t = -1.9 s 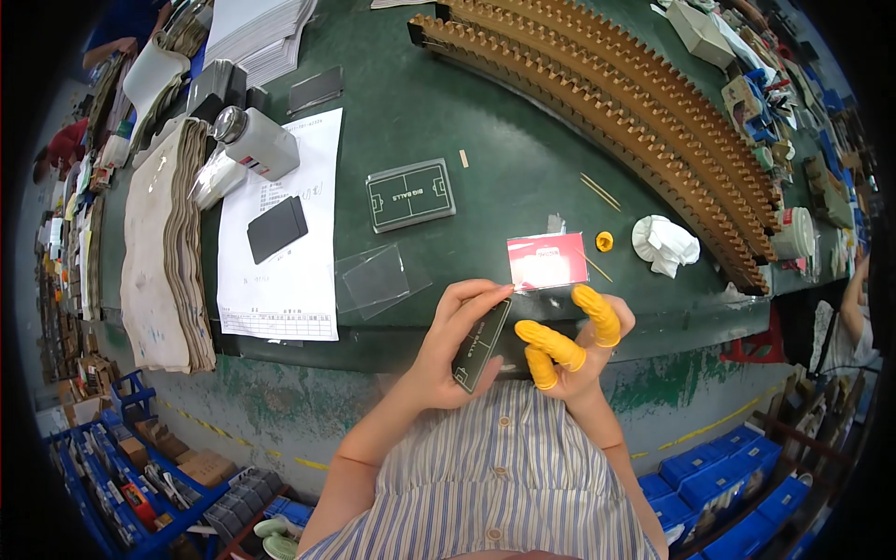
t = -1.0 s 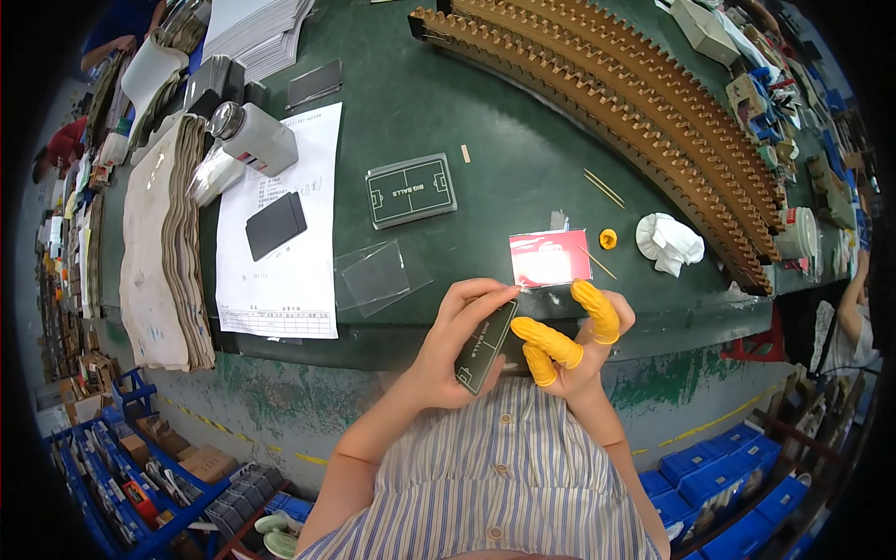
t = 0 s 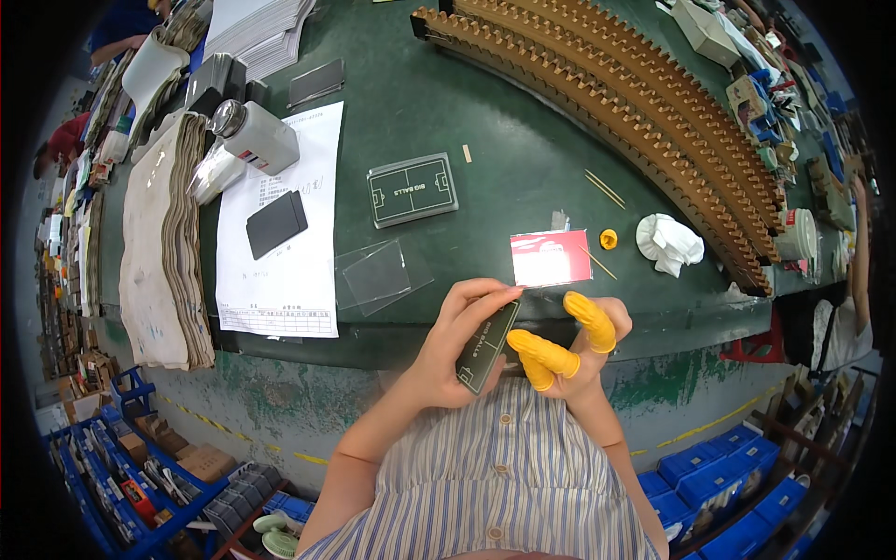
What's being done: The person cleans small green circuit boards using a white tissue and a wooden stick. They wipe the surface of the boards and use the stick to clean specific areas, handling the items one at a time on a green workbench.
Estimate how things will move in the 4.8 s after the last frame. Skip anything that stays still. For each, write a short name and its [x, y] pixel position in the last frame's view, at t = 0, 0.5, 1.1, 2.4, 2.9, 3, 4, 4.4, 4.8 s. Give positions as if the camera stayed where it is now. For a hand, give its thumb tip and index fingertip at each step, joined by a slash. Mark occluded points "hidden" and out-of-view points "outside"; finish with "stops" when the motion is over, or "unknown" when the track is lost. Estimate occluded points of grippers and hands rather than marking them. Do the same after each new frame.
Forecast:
green board with soccer-field print: [487, 346] [486, 346] [486, 347] hidden [484, 346] [484, 346] [467, 337] [472, 332] [477, 309]
right hand: [517, 348]/[524, 329] [521, 337]/[523, 318] [524, 332]/[523, 312] [525, 332]/[522, 317] [518, 344]/[519, 332] [518, 345]/[518, 333] [533, 329]/[555, 297] [548, 326]/[581, 286] [646, 266]/[710, 242]

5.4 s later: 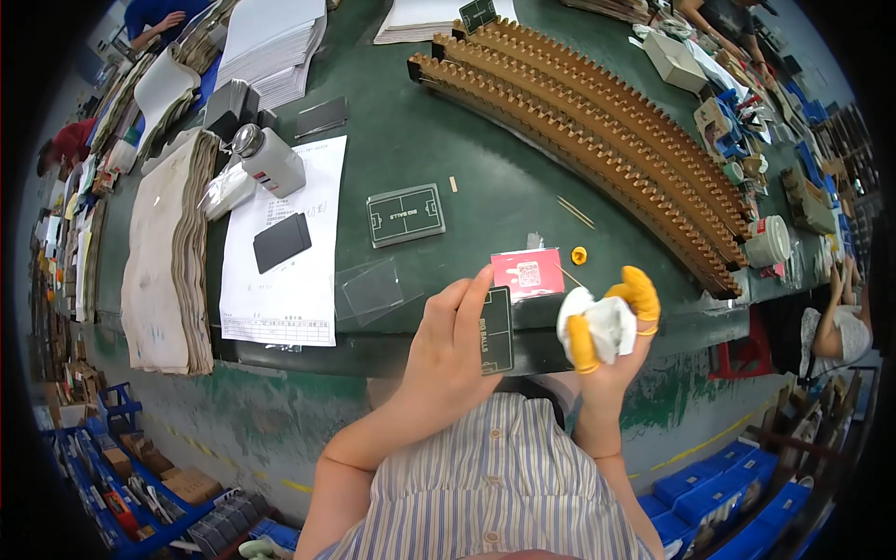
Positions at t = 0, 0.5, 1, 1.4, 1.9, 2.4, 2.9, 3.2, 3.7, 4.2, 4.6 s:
green board with soccer-field print: [493, 330] [502, 343] [478, 328] [466, 315] [484, 336] [493, 317] [496, 314] [503, 319] stops
crumpled white tissue: [599, 326] [553, 312] [544, 345] [583, 345] [637, 300] [632, 290] stops
left hand: [502, 353]/[486, 270] [503, 351]/[497, 285] [497, 340]/[467, 283] [485, 332]/[434, 250] [495, 363]/[525, 295] [503, 328]/[527, 277] [504, 326]/[529, 272] [510, 331]/[534, 277] [516, 343]/[539, 282] stops
right hand: [572, 317]/[627, 271] [520, 306]/[569, 252] [512, 338]/[551, 281] [551, 340]/[597, 281] [627, 295]/[678, 274] [631, 290]/[680, 273] [605, 316]/[656, 299] [504, 376]/[534, 342] [494, 379]/[514, 345] [496, 380]/[507, 357] [482, 395]/[497, 371]

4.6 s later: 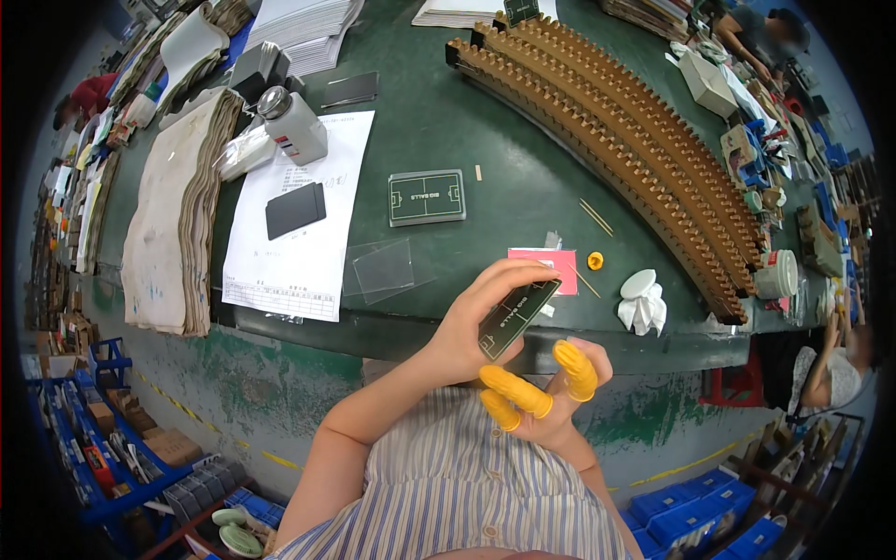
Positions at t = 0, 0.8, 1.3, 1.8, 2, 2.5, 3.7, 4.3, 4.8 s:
green board with soccer-field print: [518, 316] [466, 288] [473, 291] [470, 292] [479, 294] [496, 309] stops
left hand: [529, 345]/[549, 279] [476, 300]/[490, 239] [480, 295]/[502, 244] [483, 300]/[502, 246] [487, 305]/[511, 249] [494, 332]/[528, 265] [498, 338]/[529, 271] [528, 342]/[530, 268] [532, 343]/[527, 264]
right hand: [482, 389]/[501, 366] [538, 299]/[557, 272] [528, 300]/[542, 276] [531, 304]/[549, 274] [581, 345]/[580, 291] [497, 388]/[509, 358] [482, 386]/[486, 367] stops

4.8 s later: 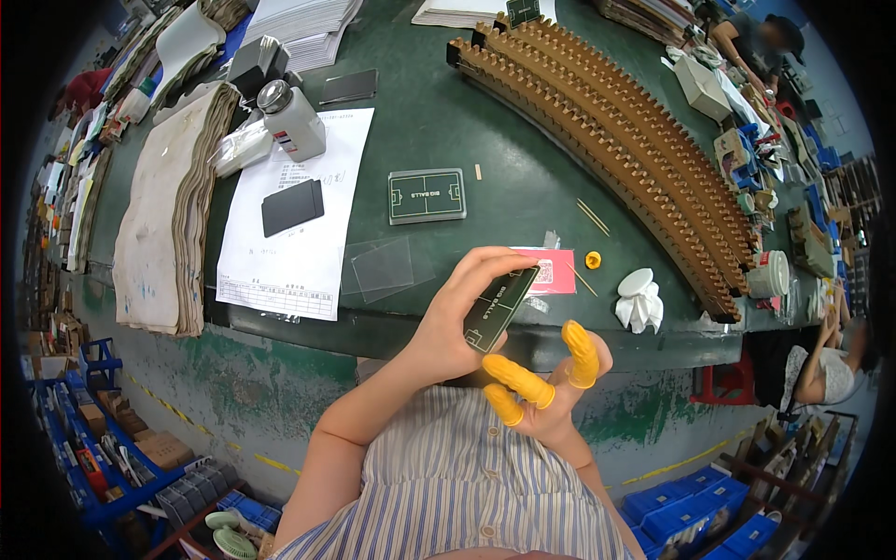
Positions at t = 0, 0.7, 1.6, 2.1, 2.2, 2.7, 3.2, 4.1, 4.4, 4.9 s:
green board with soccer-field print: [500, 308] [498, 307] [501, 298] [513, 283] [511, 282] [491, 281] [495, 285] [514, 322] [514, 315] [501, 305]
crumpled white tissue: [638, 301] [638, 301] [638, 301] [613, 333] [587, 341] [547, 335] [584, 356] [559, 343] [531, 369] [623, 315]
left hand: [536, 340]/[529, 262] [493, 326]/[527, 263] [497, 315]/[517, 245] [483, 310]/[515, 234] [479, 310]/[512, 238] [490, 290]/[484, 233] [494, 337]/[525, 250] [514, 370]/[546, 281] [531, 366]/[544, 276] [502, 338]/[539, 275]
right hand: [483, 384]/[491, 360] [478, 386]/[487, 361] [616, 303]/[686, 285] [587, 325]/[679, 287] [561, 330]/[656, 277] [537, 314]/[603, 258] [568, 344]/[668, 303] [540, 330]/[631, 269] [496, 372]/[602, 296] [646, 313]/[682, 288]

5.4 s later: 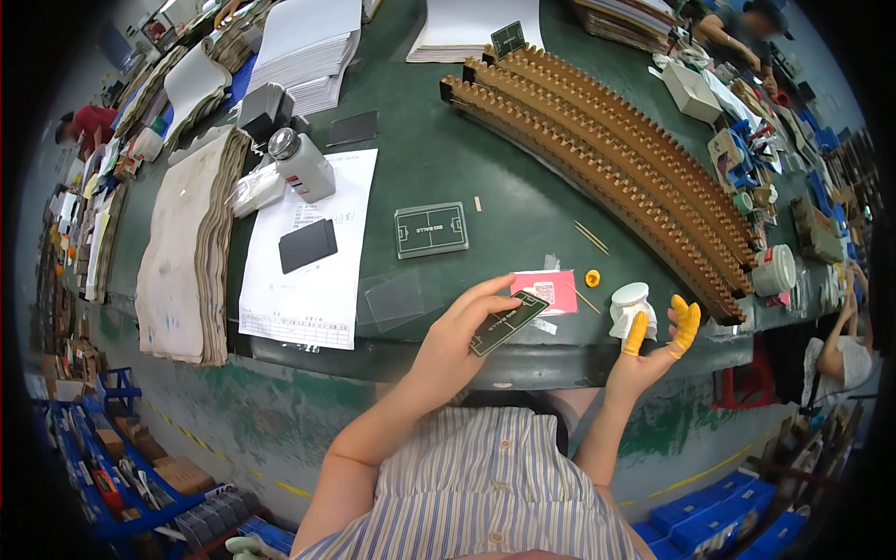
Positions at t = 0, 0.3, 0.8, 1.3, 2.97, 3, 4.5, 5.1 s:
green board with soccer-field print: [508, 322] [493, 331] [484, 333] [463, 317] [488, 332] [488, 332] [491, 336] [481, 324]
left hand: [497, 328]/[516, 301] [491, 333]/[499, 317] [488, 334]/[486, 326] [448, 323]/[436, 311] [479, 346]/[480, 345] [479, 346]/[481, 346] [486, 353]/[485, 351] [488, 360]/[499, 350]
right hand: [642, 315]/[689, 303] [605, 324]/[650, 301] [577, 320]/[598, 295] [553, 311]/[558, 292] [499, 385]/[500, 363] [498, 384]/[499, 364] [506, 380]/[507, 360] [535, 390]/[553, 352]

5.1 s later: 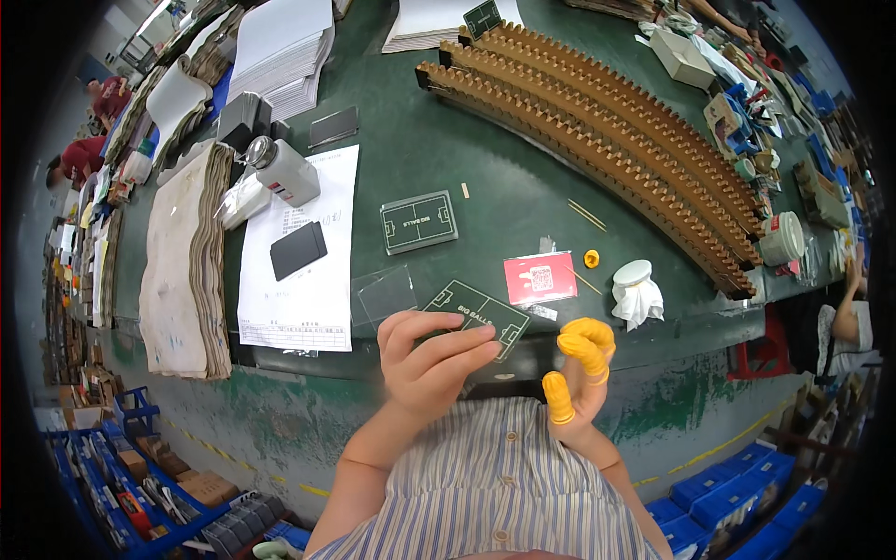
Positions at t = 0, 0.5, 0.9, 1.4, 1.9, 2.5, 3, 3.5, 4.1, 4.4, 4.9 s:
green board with soccer-field print: [473, 318] [472, 321] [475, 325] [480, 328] [503, 335] [509, 330] [503, 331] [498, 333] [492, 334] stops
left hand: [484, 354]/[493, 343] [486, 367]/[497, 361] [485, 370]/[493, 365] [488, 364]/[495, 356] [494, 339]/[492, 338] stops
right hand: [535, 382]/[552, 341] [523, 395]/[564, 353] [516, 405]/[546, 359] [529, 422]/[563, 353] [539, 406]/[584, 325] [500, 396]/[534, 347] [509, 386]/[547, 338] [497, 399]/[525, 358] [503, 391]/[534, 349] [571, 398]/[586, 310] [510, 384]/[530, 344]

